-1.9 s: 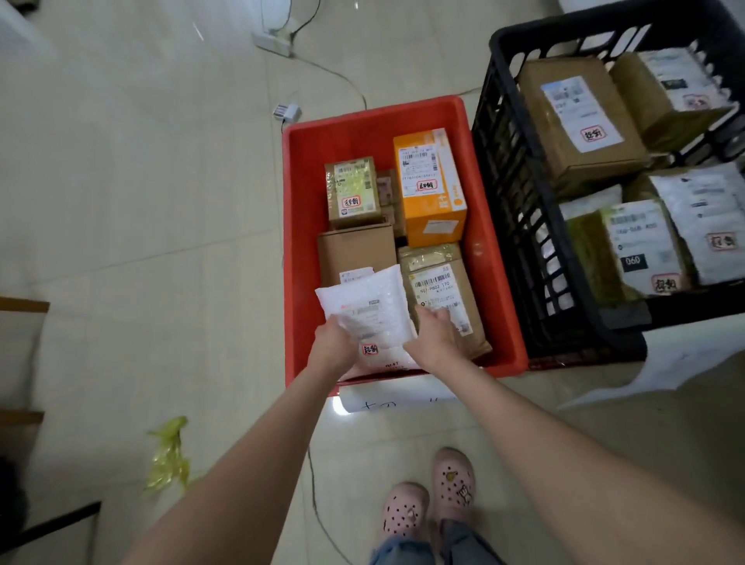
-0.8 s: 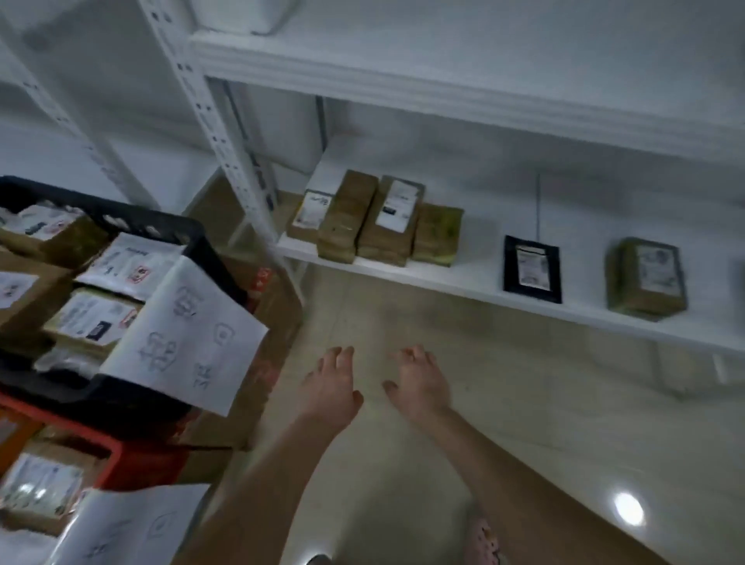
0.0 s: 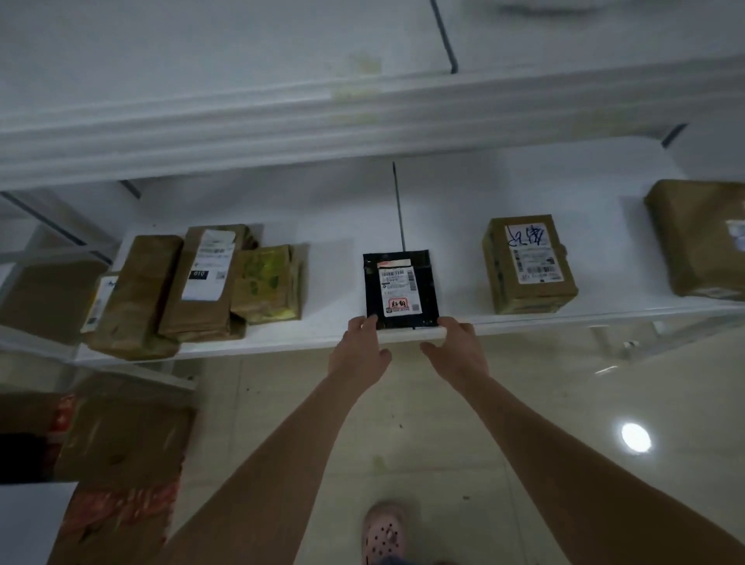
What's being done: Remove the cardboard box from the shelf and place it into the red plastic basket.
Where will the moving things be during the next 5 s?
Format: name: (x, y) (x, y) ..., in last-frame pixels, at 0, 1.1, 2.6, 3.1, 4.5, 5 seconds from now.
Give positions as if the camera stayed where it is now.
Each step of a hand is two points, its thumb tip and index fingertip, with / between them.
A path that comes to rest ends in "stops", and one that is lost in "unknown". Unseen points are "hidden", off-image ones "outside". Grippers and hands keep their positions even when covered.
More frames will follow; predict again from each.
black plastic package: (399, 289) (364, 325) outside outside outside outside
left hand: (385, 347)/(372, 310) (325, 342)/(315, 331) outside outside outside outside
right hand: (422, 343)/(439, 316) (402, 352)/(392, 343) outside outside outside outside

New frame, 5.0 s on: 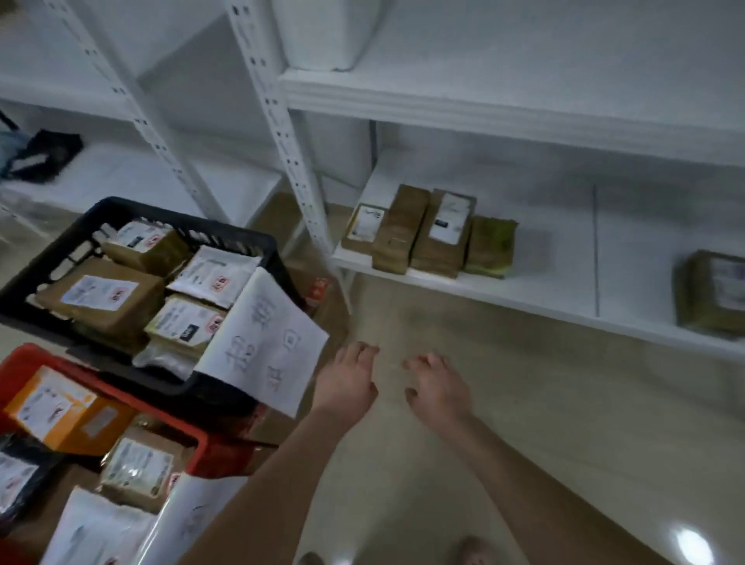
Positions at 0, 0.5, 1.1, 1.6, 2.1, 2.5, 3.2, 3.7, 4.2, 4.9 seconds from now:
small yellow-taped box: (491, 246) (491, 246) (498, 242) (575, 275) (648, 288) (651, 290) (638, 287) (632, 295) (636, 302) (560, 311)
left hand: (370, 380)/(375, 342) (502, 306)/(502, 276) (497, 250)/(486, 237) (556, 276)/(559, 257) (636, 248)/(645, 269) (648, 281)/(638, 282) (646, 307)/(609, 270) (616, 287)/(604, 276) (633, 309)/(612, 294) (550, 329)/(529, 303)
right hand: (408, 383)/(401, 356) (551, 319)/(552, 303) (508, 250)/(522, 246) (616, 269)/(597, 282) (704, 314)/(699, 278) (708, 290)/(678, 301) (688, 298)/(677, 298) (680, 300)/(677, 299) (678, 319)/(670, 294) (603, 324)/(588, 297)

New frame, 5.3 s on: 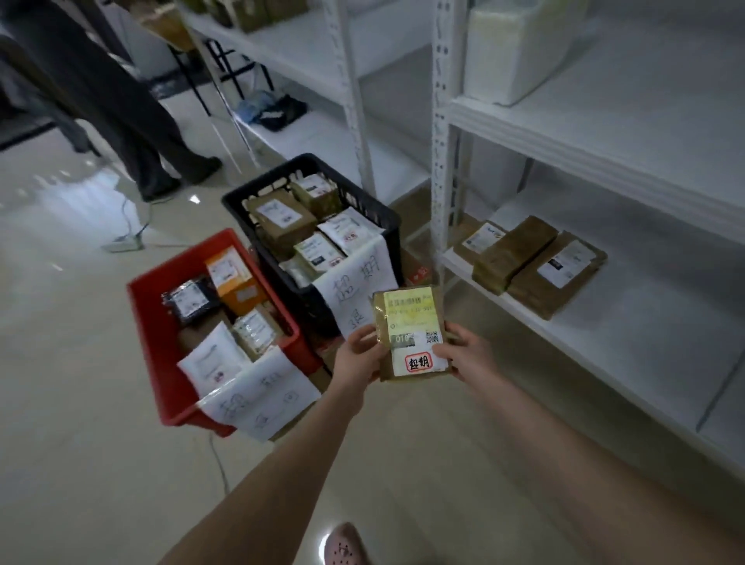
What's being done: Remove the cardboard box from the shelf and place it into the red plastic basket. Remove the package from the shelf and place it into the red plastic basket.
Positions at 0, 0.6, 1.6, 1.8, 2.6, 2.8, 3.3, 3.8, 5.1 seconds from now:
small yellow-taped box: (411, 332) (203, 327) (171, 309) (176, 312) (179, 320) (179, 320) (179, 320) (179, 320) hidden
left hand: (390, 346)/(382, 331) (187, 342)/(184, 327) (165, 324)/(156, 318) (175, 327)/(164, 325) (161, 287)/(150, 266) (167, 305)/(175, 284) (181, 292)/(182, 274) (236, 271)/(248, 244) (535, 308)/(549, 284)
right hand: (435, 355)/(438, 326) (225, 332)/(238, 314) (191, 308)/(196, 299) (197, 316)/(200, 304) (184, 282)/(183, 257) (195, 288)/(189, 275) (201, 276)/(198, 264) (255, 264)/(262, 245) (562, 323)/(582, 319)

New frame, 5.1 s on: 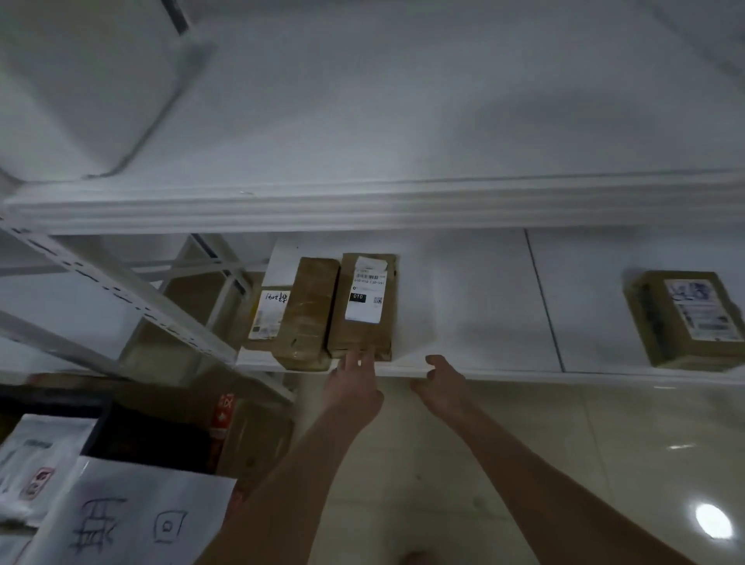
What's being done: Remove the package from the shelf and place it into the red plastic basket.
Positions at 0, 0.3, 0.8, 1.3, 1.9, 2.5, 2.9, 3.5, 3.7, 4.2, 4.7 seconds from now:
wide cardboard box with torn label: (364, 305) (364, 305) (367, 304) (450, 311) (487, 303) stops
long narrow cardboard box: (306, 312) (306, 312) (306, 312) (306, 312) (306, 312) (332, 304) (362, 316) (390, 326) (391, 326) (386, 354) (349, 364)
left hand: (375, 387)/(369, 343) (366, 353)/(360, 321) (360, 332)/(352, 312) (430, 351)/(419, 319) (406, 344)/(389, 314) (324, 346)/(312, 323) (332, 348)/(326, 326) (371, 365)/(352, 332) (377, 356)/(350, 336) (366, 371)/(360, 357) (321, 407)/(317, 370)
right hand: (412, 384)/(426, 357) (386, 342)/(400, 331) (389, 340)/(391, 335) (466, 348)/(474, 356) (445, 346)/(461, 323) (334, 336)/(337, 328) (370, 342)/(385, 345) (395, 345)/(397, 348) (384, 349)/(402, 338) (385, 384)/(392, 376) (347, 408)/(362, 368)

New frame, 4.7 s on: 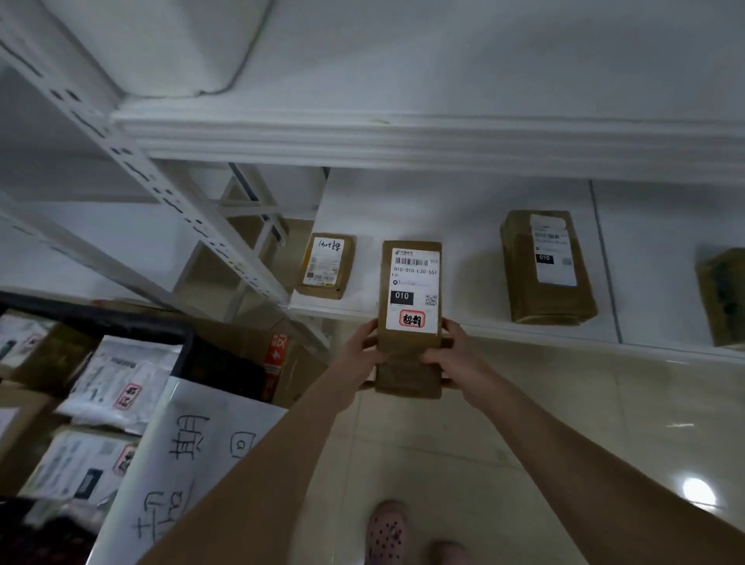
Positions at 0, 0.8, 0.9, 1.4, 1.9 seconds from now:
long narrow cardboard box: (410, 317) (34, 525) outside outside outside
left hand: (392, 356)/(385, 319) outside outside outside outside
right hand: (417, 358)/(430, 321) (45, 564)/(80, 499) outside outside outside

